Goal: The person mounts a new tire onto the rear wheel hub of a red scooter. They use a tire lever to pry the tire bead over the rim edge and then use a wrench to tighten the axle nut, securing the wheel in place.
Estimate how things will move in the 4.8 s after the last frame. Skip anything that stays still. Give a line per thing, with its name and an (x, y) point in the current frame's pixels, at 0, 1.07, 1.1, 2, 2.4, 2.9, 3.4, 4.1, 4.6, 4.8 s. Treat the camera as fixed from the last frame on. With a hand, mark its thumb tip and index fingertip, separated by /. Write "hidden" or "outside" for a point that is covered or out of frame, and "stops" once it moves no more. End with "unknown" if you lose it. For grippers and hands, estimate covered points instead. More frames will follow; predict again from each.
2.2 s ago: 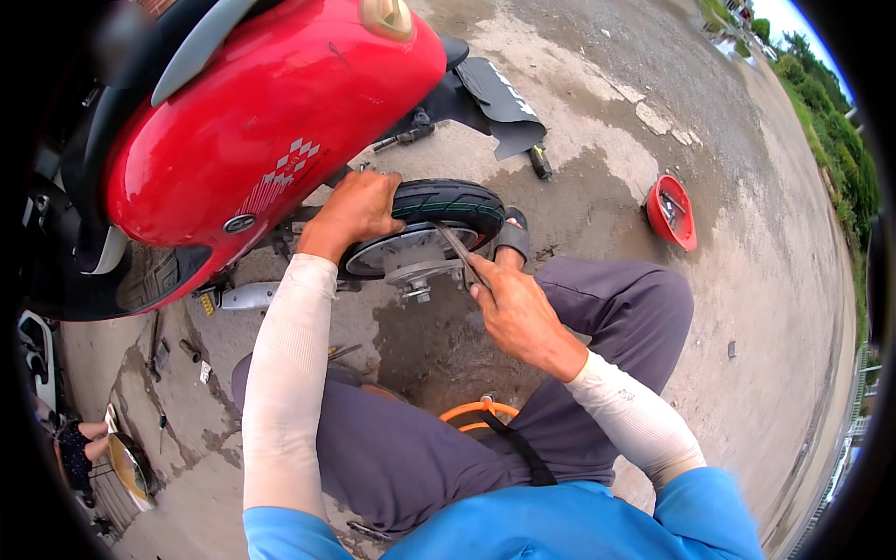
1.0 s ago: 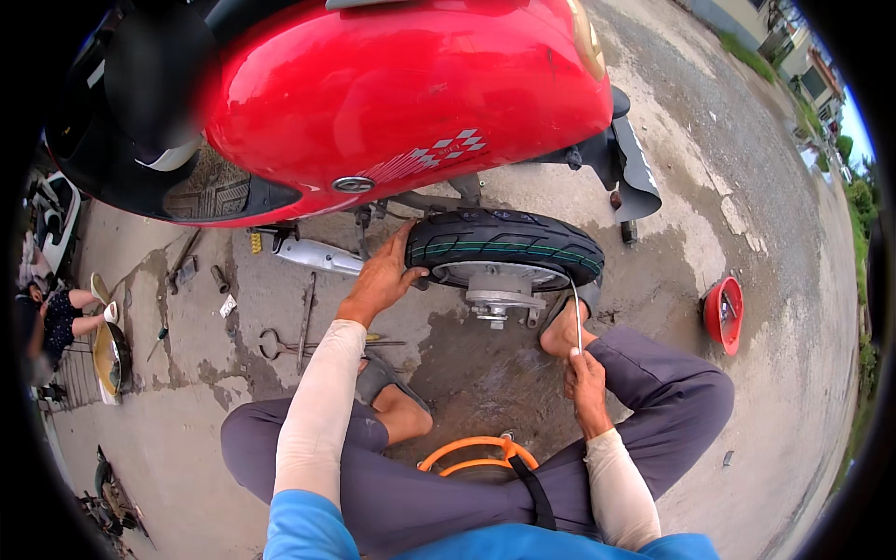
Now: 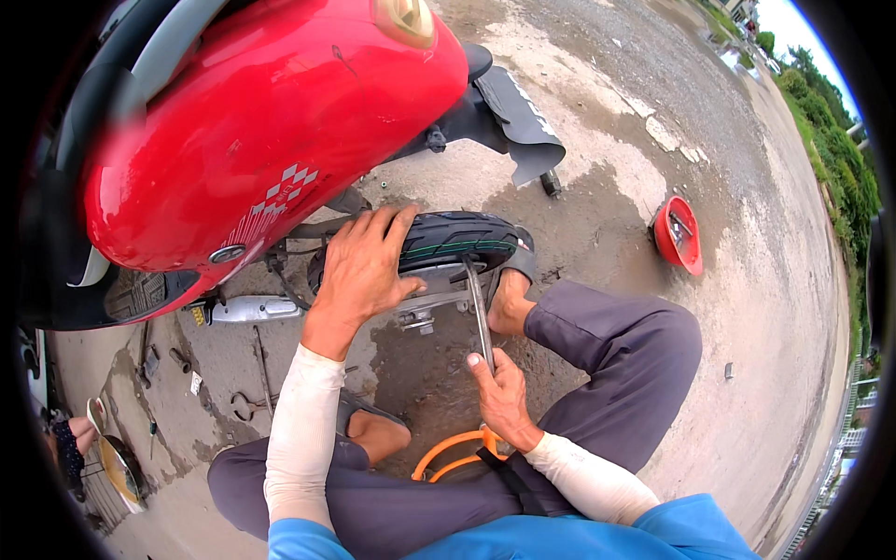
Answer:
metal tire lever: (479, 315) (414, 306) (412, 305) (510, 315) (413, 377) (303, 329) stops
scooter rear wheel with black tire: (427, 258) (426, 252) (426, 251) (425, 255) (406, 264) (417, 258) stops
left hand: (415, 291)/(409, 210) (373, 274)/(349, 222) (374, 273)/(349, 220) (370, 281)/(343, 221) (388, 271)/(354, 219) (425, 351)/(418, 327) (486, 370)/(483, 347) (488, 419)/(489, 407) (528, 393)/(524, 382) (552, 377)/(546, 367)
right hand: (474, 355)/(480, 373) (421, 355)/(432, 352) (421, 355)/(433, 353) (560, 355)/(570, 343) (451, 394)/(451, 383) (451, 387)/(442, 375) (518, 398)/(510, 385) (488, 404)/(494, 395) (539, 378)/(540, 374) (540, 371)/(545, 369)

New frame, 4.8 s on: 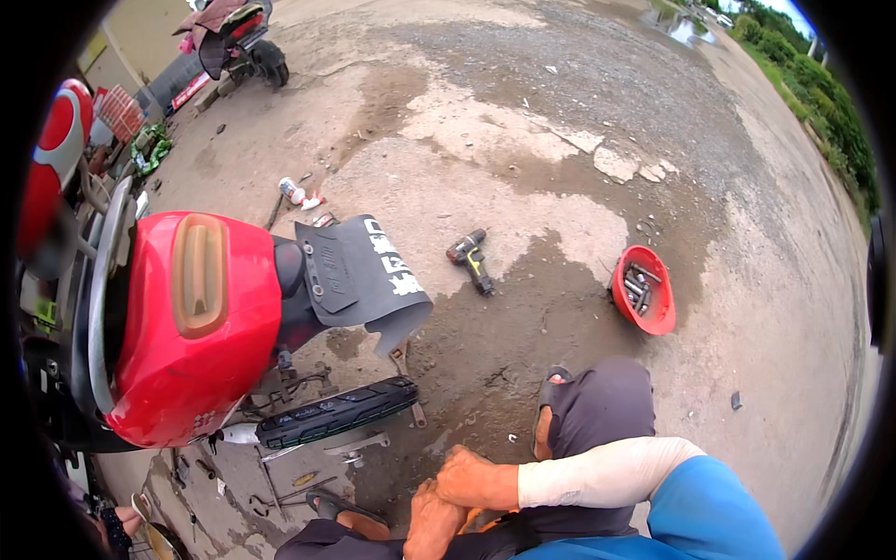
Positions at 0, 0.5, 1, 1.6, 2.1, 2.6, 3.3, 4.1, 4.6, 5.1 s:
scooter rear wheel with black tire: (337, 416) (337, 416) (337, 416) (337, 416) (328, 421) (325, 425) (330, 426) (325, 433) stops
left hand: (472, 497)/(468, 487) (486, 499)/(482, 492) (417, 514)/(412, 510) (427, 519)/(418, 513) (426, 515)/(418, 509) (427, 519)/(419, 512) (396, 525)/(378, 515) outside/(459, 548) outside/(467, 555) outside
right hand: (461, 492)/(466, 490) (483, 491)/(484, 487) (433, 419)/(407, 367) (365, 403)/(337, 347) (388, 408)/(354, 355) (381, 408)/(349, 361) (404, 392)/(384, 348) (311, 371)/(350, 349) (280, 379)/(319, 349) (262, 394)/(296, 349)

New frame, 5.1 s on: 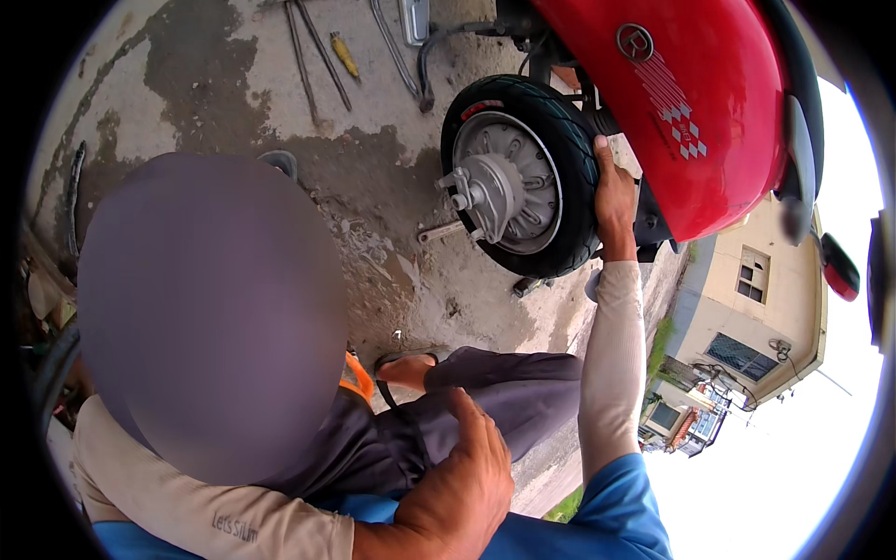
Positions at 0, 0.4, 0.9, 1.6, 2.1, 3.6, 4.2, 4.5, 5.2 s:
scooter rear wheel with black tire: (521, 176) (524, 175) (526, 176) (540, 188) (539, 191) (601, 246) (614, 255) stops
left hand: (474, 447)/(466, 401) (430, 486)/(434, 431) (382, 490)/(390, 433) (372, 443)/(373, 416) (395, 425)/(390, 404) (419, 314)/(444, 291) (355, 338)/(353, 309) (391, 348)/(387, 330) (815, 228)/(831, 208)
right hand: (603, 137)/(593, 169) (607, 213)/(601, 211) (575, 234)/(609, 232) (565, 293)/(579, 269) (542, 299)/(558, 276) (514, 291)/(525, 284) (452, 338)/(449, 336) (440, 372)/(433, 372) (443, 527)/(432, 529)

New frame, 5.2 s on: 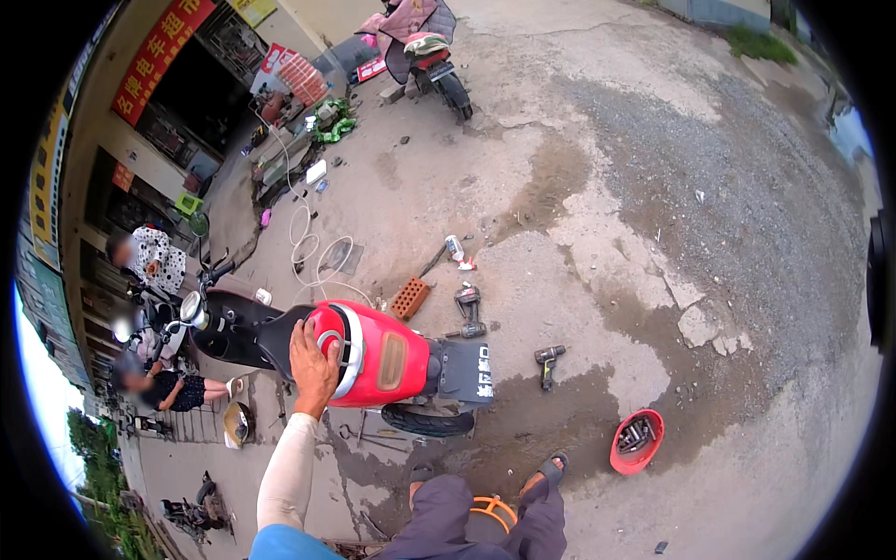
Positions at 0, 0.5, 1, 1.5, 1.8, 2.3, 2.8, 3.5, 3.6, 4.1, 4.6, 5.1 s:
white air hose with red and blue inflator nozzle: (319, 259) (319, 259) (319, 259) (319, 259) (319, 259) (319, 259) (319, 259) (319, 259) (319, 259) (319, 259) (319, 259) (372, 295)
left hand: (334, 343)/(310, 320) (353, 349)/(329, 329) (356, 370)/(331, 350) (359, 371)/(326, 358) (359, 383)/(324, 380) (359, 397)/(322, 406) (363, 383)/(325, 396) (370, 394)/(331, 405) (368, 388)/(335, 402) (409, 288)/(398, 292) (400, 325)/(387, 337) (401, 335)/(394, 342)
right hand: outside (613, 452)/(615, 461) (614, 380)/(620, 388) (645, 320)/(652, 329) (665, 274)/(673, 282) (684, 217)/(693, 223) (661, 202)/(671, 207) (611, 202)/(617, 206) (597, 198)/(604, 201) (544, 184)/(556, 186) (447, 283)/(456, 285) (445, 291)/(453, 293)

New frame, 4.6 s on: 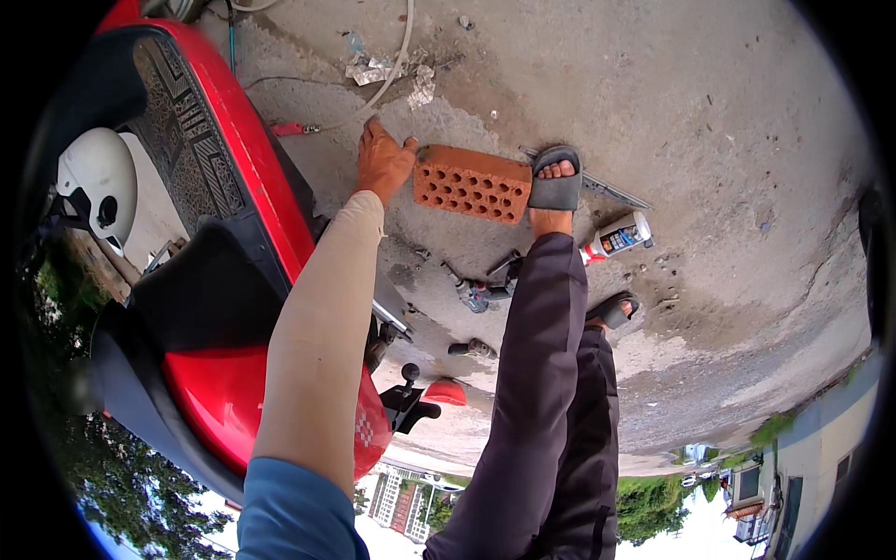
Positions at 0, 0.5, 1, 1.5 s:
white air hose with red and blue inflator nozzle: (392, 77) (390, 110) (575, 78) hidden
left hand: (411, 142)/(371, 120) (401, 122)/(380, 114) (530, 163)/(507, 168) outside
right hand: (548, 232)/(551, 232) (539, 175)/(542, 178) (604, 307)/(607, 300) (681, 466)/(685, 452)

